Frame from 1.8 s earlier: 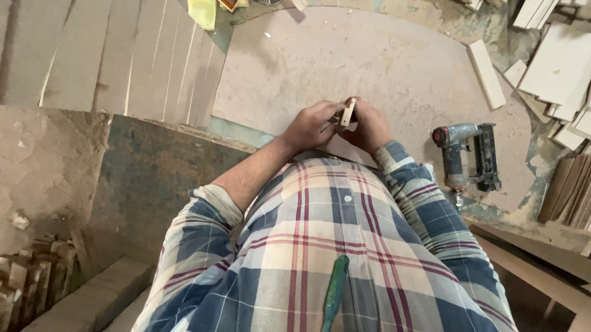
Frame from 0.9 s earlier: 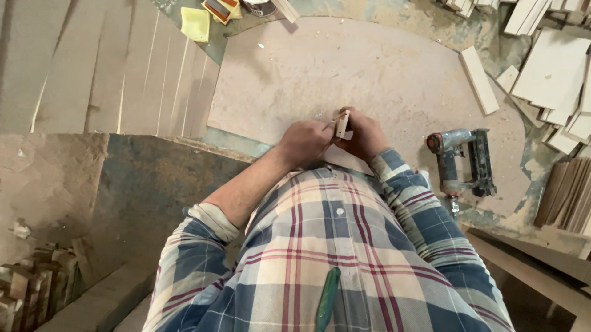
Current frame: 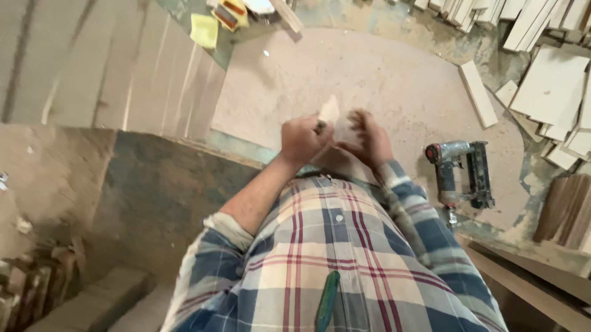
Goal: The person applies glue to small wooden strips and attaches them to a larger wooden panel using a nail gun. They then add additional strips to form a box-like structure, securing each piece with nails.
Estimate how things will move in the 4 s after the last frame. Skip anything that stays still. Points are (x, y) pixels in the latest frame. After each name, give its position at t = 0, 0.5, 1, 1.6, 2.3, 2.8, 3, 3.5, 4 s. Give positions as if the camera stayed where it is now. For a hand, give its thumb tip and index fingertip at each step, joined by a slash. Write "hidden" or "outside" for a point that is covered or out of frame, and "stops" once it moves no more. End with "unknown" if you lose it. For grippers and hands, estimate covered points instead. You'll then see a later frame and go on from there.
wide grooved wooden strip: (329, 111) (330, 106) (342, 113) (313, 125) (322, 126) (346, 143) (345, 150) (348, 150) (349, 153)
narrow wooden strip: (325, 114) (327, 112) (338, 118) (304, 122) (316, 122) (342, 141) (342, 147) (346, 148) (346, 150)
tub of white glue: (260, 6) (260, 6) (260, 6) (260, 6) outside (463, 99) stops
wooden glue spreader stick: (285, 13) (285, 13) (285, 13) (285, 13) outside (453, 83) (467, 97) (508, 129) (486, 113)
left hand: (332, 124)/(322, 130) (306, 99)/(310, 114) (322, 108)/(323, 121) (307, 137)/(302, 134) (317, 134)/(316, 120) (340, 149)/(342, 138) (343, 155)/(338, 146) (343, 159)/(345, 148) (347, 159)/(348, 152)
right hand: (338, 146)/(354, 114) (362, 142)/(377, 115) (366, 145)/(367, 125) (337, 76)/(342, 55) (380, 34)/outside (418, 115)/(436, 95) (441, 103)/(445, 92) (467, 133)/(477, 107) (464, 106)/(460, 92)

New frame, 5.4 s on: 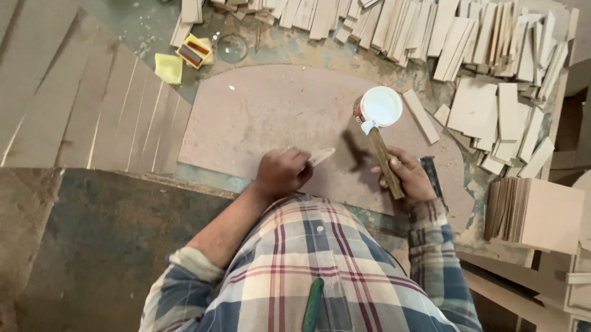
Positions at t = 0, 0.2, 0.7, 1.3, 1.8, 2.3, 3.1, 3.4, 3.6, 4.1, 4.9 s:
wide grooved wooden strip: (320, 157) (335, 151) (335, 153) (332, 153) (332, 153) (331, 154) (333, 156) (333, 155) (331, 147) (354, 150) (348, 136)
narrow wooden strip: (318, 157) (332, 153) (332, 156) (330, 156) (329, 156) (329, 157) (330, 159) (331, 158) (327, 149) (350, 152) hidden
wooden glue spreader stick: (384, 160) (376, 177) (361, 184) (366, 168) (359, 187) (361, 175) (364, 177) (355, 189) (399, 162) (381, 128) (401, 137)
left hand: (308, 165)/(308, 159) (324, 161)/(316, 159) (323, 163)/(317, 161) (320, 163)/(314, 161) (321, 163)/(314, 161) (318, 166)/(313, 163) (321, 164)/(314, 164) (322, 165)/(315, 164) (327, 161)/(317, 163) (335, 139)/(337, 130) (336, 153)/(337, 139)
right hand: (394, 160)/(383, 149) (388, 184)/(378, 169) (372, 192)/(362, 175) (376, 183)/(369, 166) (370, 193)/(359, 178) (371, 189)/(361, 171) (374, 188)/(364, 173) (375, 200)/(363, 186) (384, 179)/(389, 150) (359, 169)/(379, 104) (392, 147)/(373, 151)

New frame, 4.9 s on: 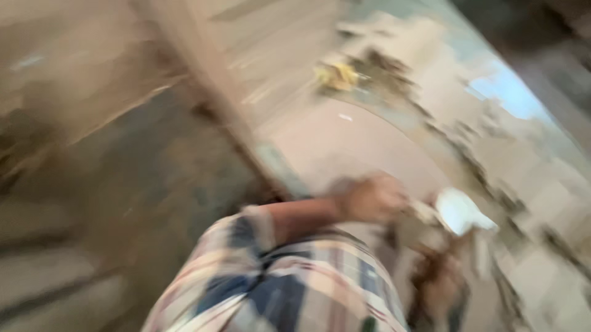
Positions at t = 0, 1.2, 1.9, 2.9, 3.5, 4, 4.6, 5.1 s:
wide grooved wooden strip: (420, 212) (416, 209) (416, 213) (415, 212) (399, 185) (387, 190) (361, 188) (359, 184)
narrow wooden strip: hidden (421, 211) (422, 215) (423, 214) (405, 186) (392, 188) (364, 185) (363, 179)
tub of white glue: (454, 210) (454, 210) (454, 210) (454, 210) (454, 210) (454, 210) (454, 210) (477, 209)
wooden glue spreader stick: (458, 247) (421, 254) (435, 253) (405, 259) (416, 282) (460, 210) (458, 221) (468, 223)
left hand: (399, 217)/(409, 208) (402, 211)/(410, 204) (404, 217)/(412, 207) (403, 213)/(412, 205) (401, 206)/(408, 203) (389, 186)/(391, 181) (359, 181)/(357, 180) (357, 179)/(357, 176)
right hand: (446, 249)/(423, 240) (417, 266)/(424, 247) (429, 261)/(444, 250) (409, 277)/(410, 257) (429, 292)/(416, 273) (453, 220)/(466, 218) (453, 227)/(464, 230) (445, 220)/(497, 214)

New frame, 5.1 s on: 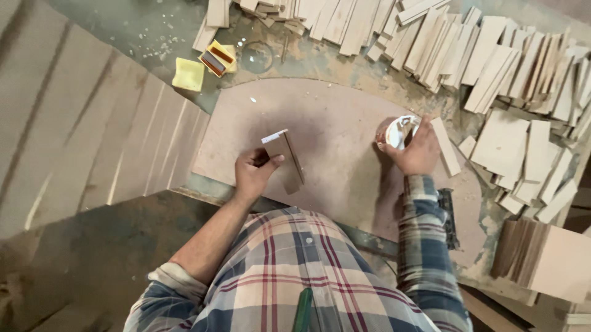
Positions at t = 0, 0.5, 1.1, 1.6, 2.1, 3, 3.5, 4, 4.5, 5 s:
wide grooved wooden strip: (287, 159) (281, 149) (295, 157) (315, 177) (336, 184) (353, 178) (342, 178) (341, 190) (338, 193) (336, 199)
narrow wooden strip: (281, 161) (267, 148) (276, 154) (271, 175) (252, 181) (278, 168) stops
tub of white glue: (402, 135) (307, 77) (240, 72) stops
wooden glue spreader stick: (408, 136) (344, 107) (259, 67) stops
pneumatic nail gun: (443, 218) (443, 218) (443, 218) (443, 218) (415, 236) (414, 247) stops
thin square brown panel: (557, 267) (557, 267) (557, 267) (557, 267) (557, 267) (453, 220) (362, 202) (356, 199) (356, 197) (355, 202)
left hand: (280, 159)/(279, 155) (267, 147)/(268, 145) (278, 153)/(280, 152) (264, 160)/(265, 164) (261, 192)/(253, 181) (351, 201)/(350, 167) (320, 195)/(323, 187) (312, 191)/(312, 183) (308, 192)/(311, 188) (307, 198)/(309, 195)
right hand: (386, 145)/(429, 116) (301, 96)/(307, 36) (306, 149)/(303, 141) (333, 185)/(327, 175) (416, 250)/(431, 243) (487, 257)/(482, 253) (371, 210)/(369, 197) stops

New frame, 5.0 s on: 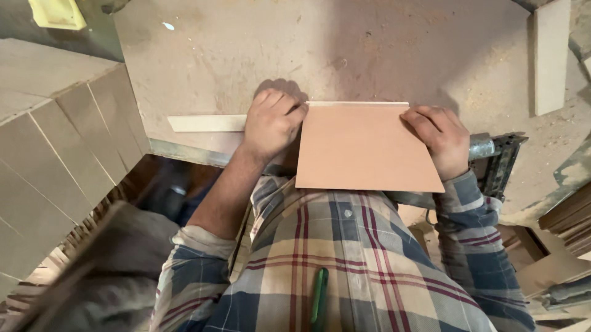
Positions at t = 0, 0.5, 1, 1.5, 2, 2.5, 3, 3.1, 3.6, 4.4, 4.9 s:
wide grooved wooden strip: (356, 103) (356, 106) (358, 106) (349, 86) stops
narrow wooden strip: (211, 123) (211, 123) (211, 123) (203, 130) (194, 117) (225, 283) (311, 300) (316, 284) (309, 211) (318, 206) (314, 193)
thin square brown panel: (365, 148) (365, 147) (366, 147) (347, 131) (347, 131) (347, 131) (347, 131) (347, 131) (322, 134) (312, 145) (323, 161)
left hand: (299, 116)/(304, 110) (299, 120)/(305, 111) (307, 125)/(311, 121) (224, 118)/(218, 102) (204, 114)/(192, 99) (222, 238)/(259, 218) (246, 214)/(225, 172) (262, 191)/(245, 161) (280, 140)/(291, 140) (264, 165)/(276, 149) (275, 163)/(268, 143)
right hand: (405, 133)/(407, 114) (405, 134)/(404, 117) (407, 130)/(406, 118) (407, 156)/(413, 149) (332, 150)/(341, 117) (286, 239)/(280, 221) (360, 267)/(356, 271) (378, 266)/(363, 262) (356, 245)/(330, 234) (367, 230)/(343, 216) (360, 237)/(349, 236)

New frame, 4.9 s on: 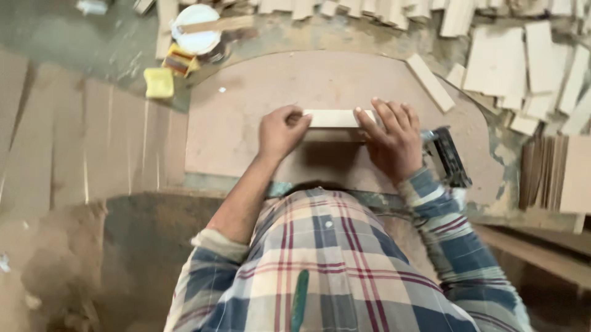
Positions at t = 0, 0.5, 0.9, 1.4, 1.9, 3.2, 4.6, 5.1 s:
narrow wooden strip: (334, 118) (357, 101) (340, 97) (342, 108) stops
pneumatic nail gun: (443, 157) (424, 149) stops
thin square brown panel: (332, 129) (333, 121) (334, 115) stops
pale wooden side strip: hidden hidden hidden (522, 53) (474, 28) (399, 85) (383, 123) (387, 147)
pale wooden side strip: hidden hidden hidden hidden hidden outside (265, 122) (253, 141)
left hand: (308, 117)/(301, 114) (356, 118)/(358, 89) (383, 135)/(390, 123) (307, 96)/(304, 83) (296, 50)/(290, 46) (292, 11)/outside (268, 146)/(255, 129) (263, 149)/(256, 129)
right hand: (368, 131)/(361, 112) (417, 174)/(430, 158) (497, 134)/(516, 123) (504, 64)/(526, 49) (472, 33)/(479, 35) (407, 105)/(410, 96) (389, 125)/(391, 119) (387, 148)/(389, 141)

